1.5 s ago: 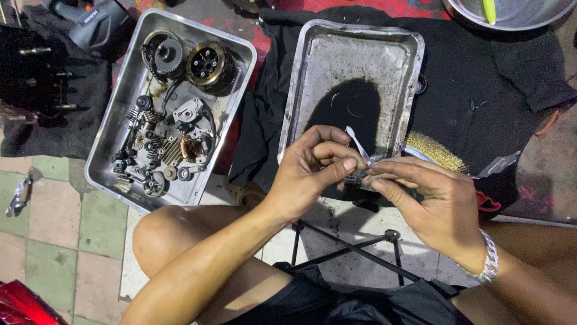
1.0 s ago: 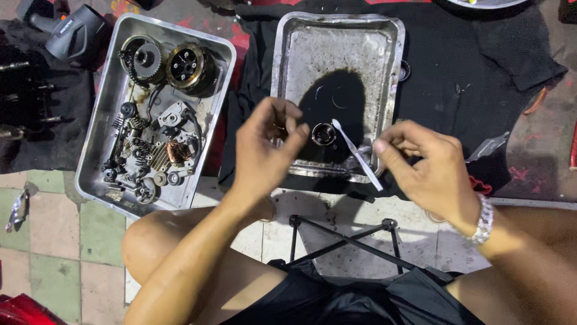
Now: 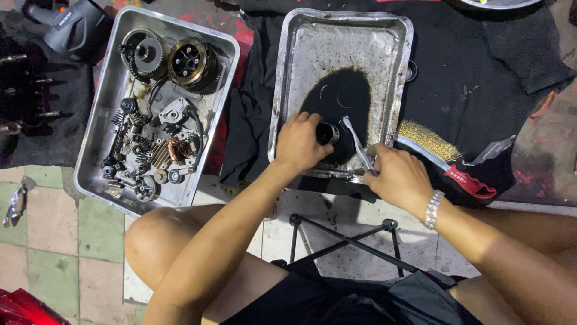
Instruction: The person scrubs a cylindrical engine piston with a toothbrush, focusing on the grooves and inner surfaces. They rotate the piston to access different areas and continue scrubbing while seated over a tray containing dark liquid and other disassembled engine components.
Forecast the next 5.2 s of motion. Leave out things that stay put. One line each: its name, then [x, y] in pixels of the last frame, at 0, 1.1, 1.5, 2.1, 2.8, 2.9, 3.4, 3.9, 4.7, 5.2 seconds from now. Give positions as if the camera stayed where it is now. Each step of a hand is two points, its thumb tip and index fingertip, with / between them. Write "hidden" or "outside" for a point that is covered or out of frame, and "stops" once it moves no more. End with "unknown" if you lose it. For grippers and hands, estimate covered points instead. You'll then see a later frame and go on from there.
metal engine piston: [326, 134] [325, 133] [326, 130] [325, 126] [334, 132] [334, 131] [335, 132] [338, 134] stops
white toothbrush: [359, 146] [356, 130] [357, 138] [340, 134] [339, 144] [338, 146] [343, 147] [336, 145] [347, 153] [346, 149]
left hand: [329, 148]/[319, 121] [323, 150]/[311, 124] [326, 149]/[310, 125] [328, 143]/[314, 120] [332, 148]/[322, 125] [334, 148]/[322, 125] [336, 147]/[324, 126] [337, 149]/[325, 128] stops
right hand: [368, 178]/[374, 155] [377, 157]/[373, 148] [374, 152]/[380, 146] [358, 156]/[354, 137] [358, 170]/[355, 153] [358, 173]/[353, 155] [364, 174]/[357, 158] [354, 171]/[349, 155] [368, 183]/[361, 164] [368, 177]/[359, 159]

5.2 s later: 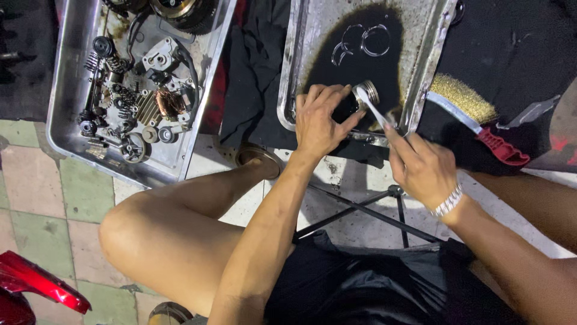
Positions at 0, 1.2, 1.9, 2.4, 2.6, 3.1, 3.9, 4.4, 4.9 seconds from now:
white toothbrush: [380, 119] [383, 122] [386, 123] [378, 105] [404, 115] [402, 124] [399, 126] [399, 126] [393, 119]
right hand: [394, 148]/[386, 127] [400, 155]/[392, 132] [401, 154]/[393, 130] [394, 136]/[386, 115] [407, 135]/[407, 116] [407, 147]/[409, 127] [405, 148]/[404, 127] [408, 150]/[406, 129] [402, 146]/[399, 125]

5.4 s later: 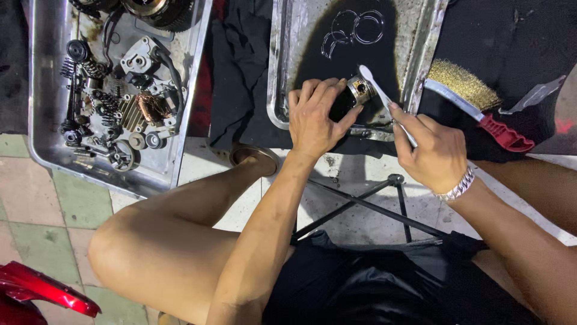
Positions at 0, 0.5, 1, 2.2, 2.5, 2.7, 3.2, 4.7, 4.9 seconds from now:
metal engine piston: [361, 89] [361, 89] [361, 89] [382, 91] [388, 86] [388, 86] [388, 90] [384, 95] [382, 97]
white toothbrush: [386, 101] [394, 112] [395, 114] [424, 60] [440, 42] [441, 42] [442, 45] [443, 46] [447, 48]
left hand: [359, 109]/[345, 84] [359, 109]/[345, 82] [360, 109]/[345, 83] [374, 110]/[366, 82] [373, 97]/[377, 85] [371, 98]/[378, 89] [372, 108]/[378, 101] [370, 114]/[375, 109] [382, 114]/[370, 95]
right hand: [397, 129]/[393, 108] [404, 139]/[399, 118] [405, 141]/[401, 119] [416, 98]/[411, 88] [419, 97]/[418, 77] [420, 100]/[417, 76] [411, 111]/[409, 82] [405, 116]/[408, 113] [406, 118]/[410, 106]

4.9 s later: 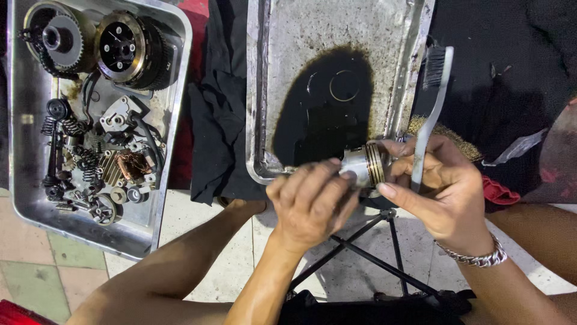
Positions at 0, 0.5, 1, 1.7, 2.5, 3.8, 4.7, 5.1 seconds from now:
metal engine piston: [363, 167] [363, 169] [363, 169] [365, 167] [324, 140] [321, 139] [324, 136] [324, 135]
white toothbrush: [430, 120] [432, 125] [423, 135] [417, 138] [360, 160] [348, 147] [354, 151] [357, 152]
left hand: [364, 184]/[348, 172] [359, 199]/[343, 151] [357, 205]/[343, 155] [351, 194]/[344, 155] [330, 159]/[312, 135] [328, 153]/[313, 127] stops
right hand: [388, 190]/[393, 176] [390, 188]/[403, 150] [383, 191]/[398, 153] [382, 188]/[392, 159] [373, 192]/[372, 165] [365, 177]/[356, 152] [373, 181]/[362, 155] [375, 179]/[365, 154]

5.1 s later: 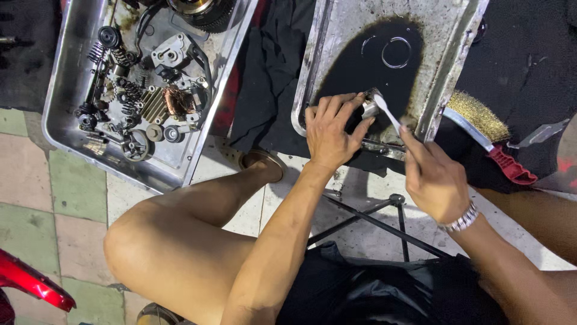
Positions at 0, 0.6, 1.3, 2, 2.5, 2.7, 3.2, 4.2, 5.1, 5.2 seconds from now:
metal engine piston: [371, 104] [372, 106] [372, 105] [372, 104] [376, 103] [373, 102] [372, 105] [378, 104] [380, 107] [382, 107]
white toothbrush: [397, 125] [393, 115] [389, 114] [388, 109] [406, 115] [400, 119] [393, 114] [408, 139] [418, 138] [408, 130]
left hand: [371, 121]/[363, 96] [373, 121]/[365, 96] [374, 120]/[366, 95] [373, 120]/[366, 95] [376, 118]/[365, 93] [376, 119]/[367, 92] [373, 120]/[365, 94] [375, 127]/[362, 90] [372, 127]/[389, 78] [374, 128]/[392, 84]
right hand: [410, 152]/[405, 127] [405, 148]/[399, 121] [399, 147]/[394, 120] [399, 142]/[394, 115] [417, 143]/[414, 118] [412, 150]/[407, 126] [405, 144]/[400, 118] [420, 171]/[416, 144] [428, 161]/[422, 134] [423, 155]/[410, 131]

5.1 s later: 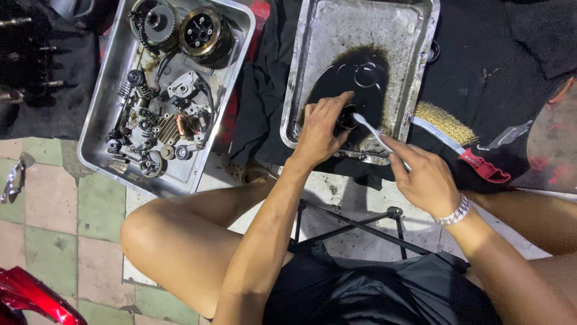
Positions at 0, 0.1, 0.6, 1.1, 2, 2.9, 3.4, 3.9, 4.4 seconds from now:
metal engine piston: [348, 117] [350, 117] [350, 136] [358, 135] [338, 123] [334, 124] [330, 126] [335, 121] [341, 111]
white toothbrush: [380, 139] [373, 134] [374, 141] [386, 135] [368, 131] [359, 134] [374, 118] [395, 114] [372, 128]
left hand: [346, 135]/[350, 93] [347, 135]/[353, 98] [348, 140]/[358, 113] [353, 136]/[368, 117] [329, 135]/[343, 108] [338, 137]/[339, 107] [333, 139]/[343, 113] [336, 136]/[346, 101] [329, 129]/[342, 100]
right hand: [391, 158]/[383, 136] [389, 154]/[376, 135] [384, 149]/[372, 139] [404, 150]/[378, 134] [394, 151]/[371, 133] [373, 149]/[359, 131] [401, 129]/[366, 119] [421, 129]/[394, 110] [387, 145]/[378, 128]

